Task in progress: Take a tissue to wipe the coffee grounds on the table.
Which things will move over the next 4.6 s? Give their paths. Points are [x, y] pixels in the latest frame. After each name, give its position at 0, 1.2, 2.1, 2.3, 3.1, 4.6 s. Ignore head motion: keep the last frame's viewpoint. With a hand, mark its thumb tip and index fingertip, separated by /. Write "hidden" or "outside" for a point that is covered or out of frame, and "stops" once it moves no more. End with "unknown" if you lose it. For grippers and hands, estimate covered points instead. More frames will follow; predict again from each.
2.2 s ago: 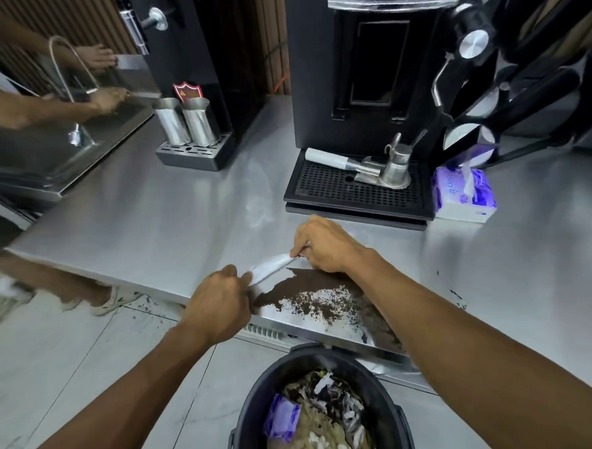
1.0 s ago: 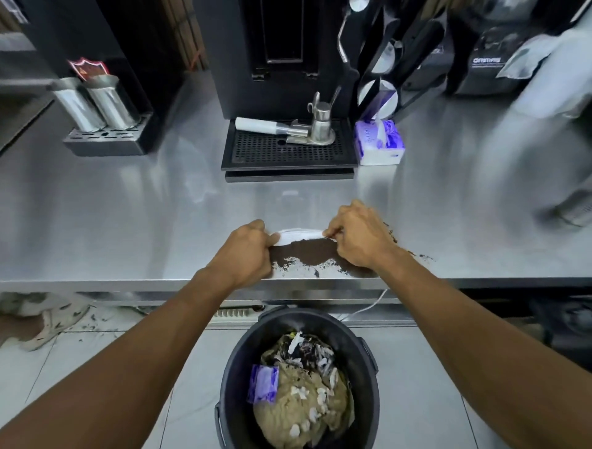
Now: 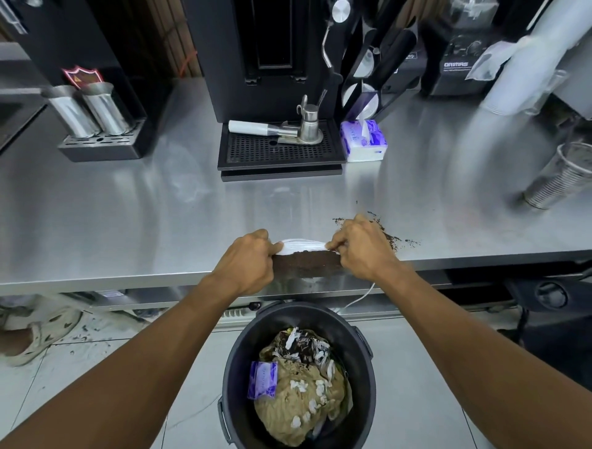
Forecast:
white tissue: [302, 246] [305, 261] [377, 200] [391, 214] [330, 227] [287, 248]
left hand: [272, 249]/[284, 239] [268, 262]/[283, 259] [351, 196]/[359, 194] [363, 201]/[376, 200] [301, 209]/[322, 206] [263, 269]/[261, 260]
right hand: [341, 246]/[327, 246] [343, 258]/[331, 260] [411, 204]/[397, 203] [427, 233]/[414, 227] [359, 256]/[349, 246] [316, 239]/[305, 238]

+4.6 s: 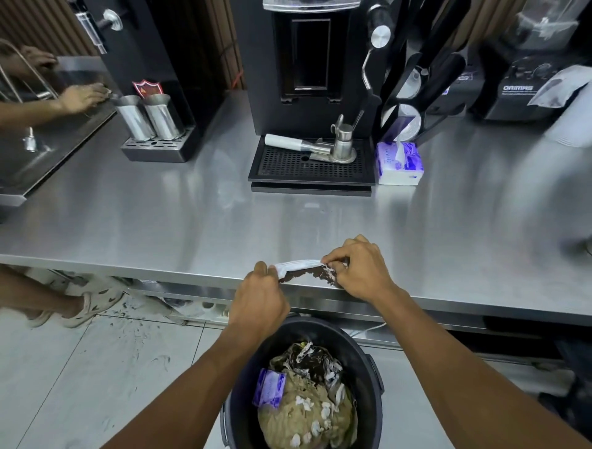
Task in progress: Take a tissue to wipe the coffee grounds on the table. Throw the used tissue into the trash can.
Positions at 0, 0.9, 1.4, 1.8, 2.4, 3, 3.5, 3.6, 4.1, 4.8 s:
white tissue: [300, 266] [316, 283] [315, 301] [314, 304] [290, 309] [280, 301] [314, 276] [343, 260] [493, 237] [412, 248]
left hand: [273, 284]/[273, 274] [281, 297]/[288, 281] [279, 308]/[285, 304] [293, 329]/[315, 316] [288, 328]/[287, 345] [295, 308]/[295, 274] [309, 282]/[316, 279] [339, 266]/[346, 262] [476, 231]/[485, 231] [397, 239]/[412, 243]
right hand: [331, 261]/[319, 259] [352, 281]/[340, 278] [351, 299]/[340, 298] [328, 321]/[319, 313] [309, 335]/[287, 323] [291, 297]/[288, 288] [329, 281]/[320, 271] [351, 266]/[350, 257] [502, 243]/[498, 236] [417, 264]/[412, 258]

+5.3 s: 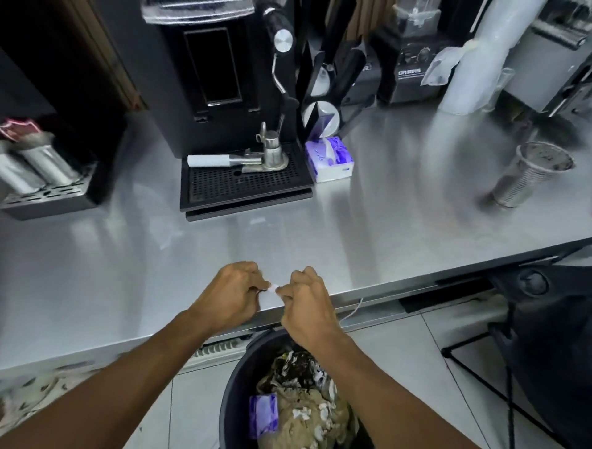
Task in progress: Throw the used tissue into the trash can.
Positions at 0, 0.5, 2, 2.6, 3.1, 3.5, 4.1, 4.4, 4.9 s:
white tissue: [272, 291] [278, 315] [341, 215] [279, 211] [240, 237] [238, 272] [260, 304] [298, 229] [298, 277]
left hand: [251, 292]/[270, 290] [257, 321]/[275, 318] [330, 212]/[333, 218] [270, 211]/[269, 214] [225, 238]/[234, 239] [219, 275]/[229, 278] [234, 320]/[248, 318] [276, 232]/[290, 233] [281, 285]/[293, 279]
right hand: [296, 301]/[281, 301] [295, 311]/[284, 318] [350, 219]/[345, 220] [293, 214]/[282, 211] [255, 237]/[243, 236] [252, 270]/[242, 268] [274, 299]/[264, 297] [312, 227]/[304, 225] [309, 278]/[299, 275]

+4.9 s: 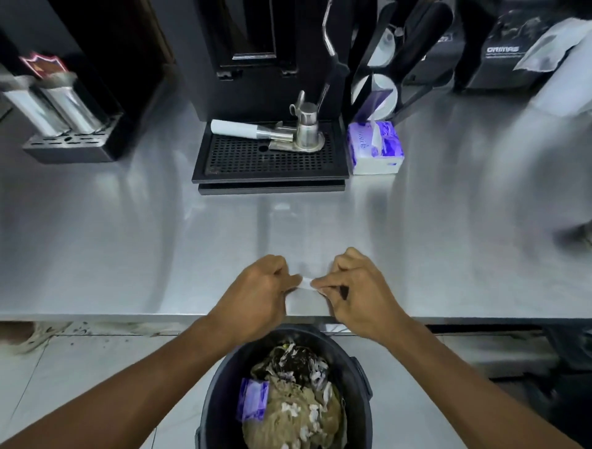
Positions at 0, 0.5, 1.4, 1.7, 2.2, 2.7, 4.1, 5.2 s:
white tissue: [306, 284] [280, 230] [196, 199] [162, 206] [177, 254] [238, 299] [268, 296] [150, 152]
left hand: [286, 290]/[300, 285] [268, 223]/[270, 226] [179, 201]/[190, 198] [139, 202]/[154, 212] [154, 274]/[157, 280] [212, 320]/[221, 323] [249, 311]/[257, 305] [133, 160]/[146, 157]
right hand: [319, 288]/[309, 283] [297, 235]/[285, 231] [214, 204]/[204, 199] [178, 204]/[170, 202] [194, 248]/[183, 248] [256, 291]/[244, 293] [280, 292]/[272, 292] [169, 141]/[160, 145]

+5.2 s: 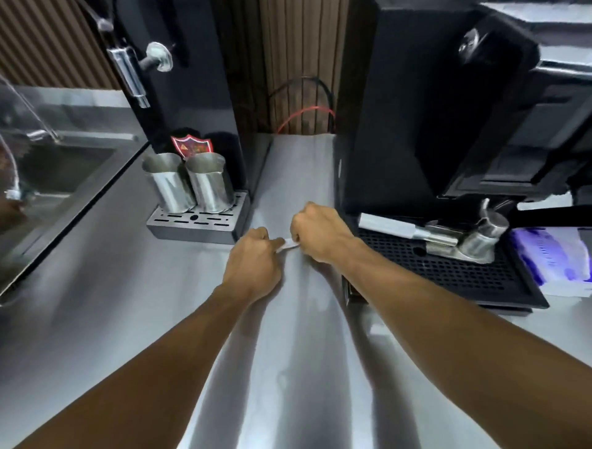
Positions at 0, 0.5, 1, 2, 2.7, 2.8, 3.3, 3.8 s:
white tissue: [289, 244] [316, 273] [349, 360] outside outside outside outside outside
left hand: [273, 253]/[282, 248] [301, 274]/[314, 272] [338, 368]/[345, 358] outside outside outside outside outside
right hand: [312, 234]/[299, 236] [328, 262]/[325, 261] [377, 351]/[371, 356] outside outside outside outside outside

